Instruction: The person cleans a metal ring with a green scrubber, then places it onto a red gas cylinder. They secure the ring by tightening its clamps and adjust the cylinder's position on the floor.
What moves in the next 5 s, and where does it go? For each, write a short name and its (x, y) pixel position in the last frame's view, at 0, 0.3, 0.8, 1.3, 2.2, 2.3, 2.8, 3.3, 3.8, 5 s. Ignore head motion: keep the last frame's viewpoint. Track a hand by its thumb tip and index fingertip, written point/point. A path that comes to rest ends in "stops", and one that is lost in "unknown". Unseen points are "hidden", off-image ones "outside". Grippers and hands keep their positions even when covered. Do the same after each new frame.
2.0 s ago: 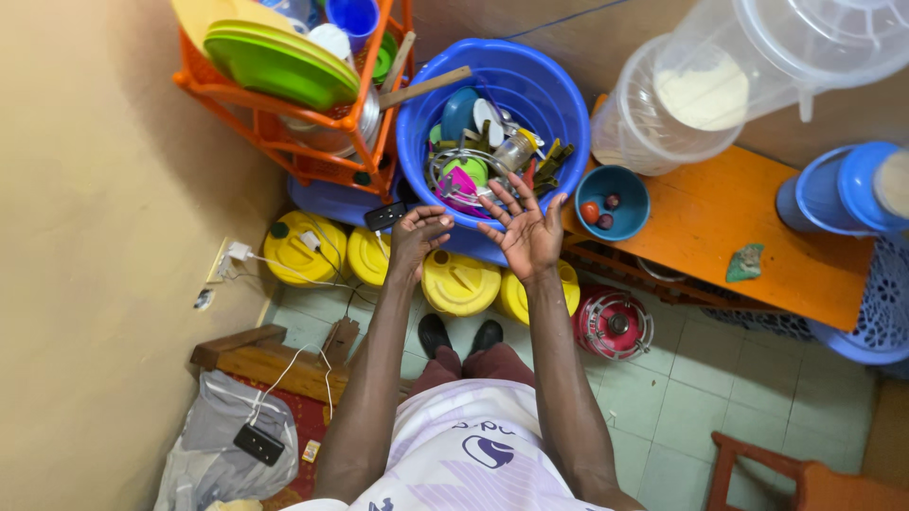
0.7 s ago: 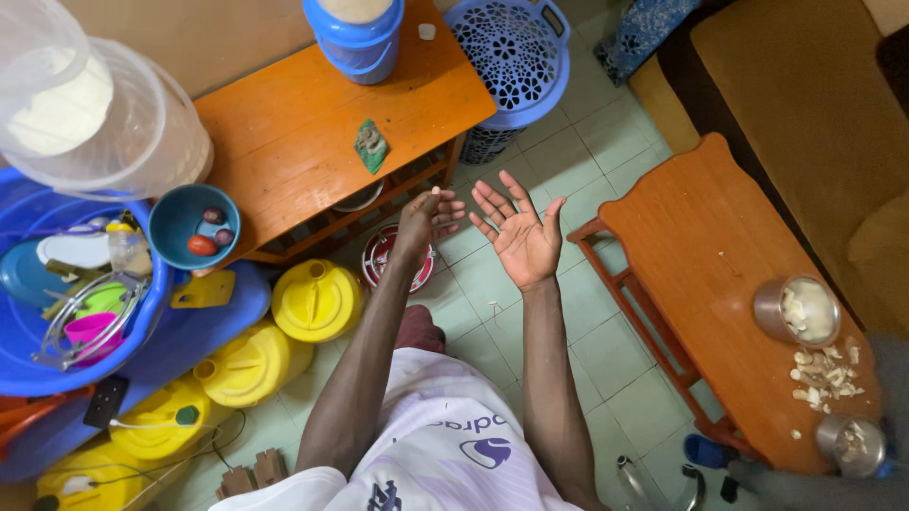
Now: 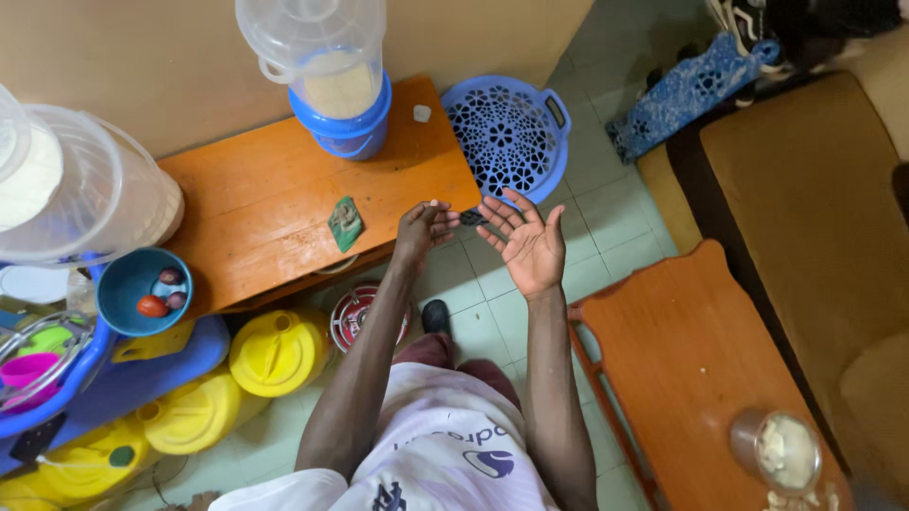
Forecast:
blue bucket with clear lidded bucket stacked on top: (337, 82) (337, 82) (337, 82) (337, 82) (337, 74) (335, 76) (317, 93) (247, 124) (189, 126) (166, 130)
left hand: (434, 201)/(448, 207) (395, 161)/(410, 165) (355, 159)/(361, 156) (323, 150)/(330, 145) (293, 105)/(293, 110) (290, 105)/(289, 106) (284, 130)/(277, 127) (212, 165)/(211, 161) (127, 170)/(149, 177) (300, 157)/(312, 159)
right hand: (565, 202)/(509, 186) (524, 116)/(474, 123) (477, 38)/(441, 62) (429, 13)/(406, 44) (374, 32)/(365, 49) (372, 32)/(362, 50) (343, 44)/(339, 63) (265, 70)/(268, 89) (206, 67)/(216, 99) (331, 123)/(337, 131)

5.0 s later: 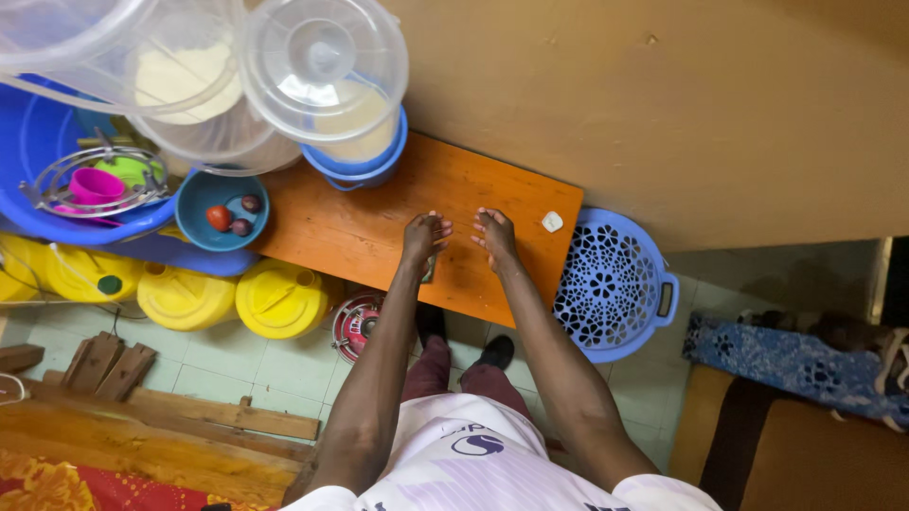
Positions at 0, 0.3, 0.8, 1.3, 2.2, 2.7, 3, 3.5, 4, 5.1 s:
small white soap-like piece: (552, 221) (552, 221) (546, 213) (544, 219) (593, 271) (599, 324) (646, 373) (671, 410) (741, 442) (618, 408)
left hand: (433, 211)/(441, 216) (495, 225)/(500, 231) (484, 237)/(488, 241) (481, 232)/(487, 235) (582, 268)/(588, 265) (604, 327)/(606, 324) (640, 369)/(642, 364) (660, 392)/(657, 379) (660, 370)/(661, 373) (566, 383)/(575, 378)
right hand: (481, 204)/(478, 206) (542, 227)/(544, 228) (547, 225)/(555, 196) (559, 219)/(545, 208) (588, 286)/(616, 263) (652, 356)/(645, 343) (699, 401)/(676, 377) (681, 441)/(688, 403) (793, 469)/(763, 449) (612, 452)/(637, 413)

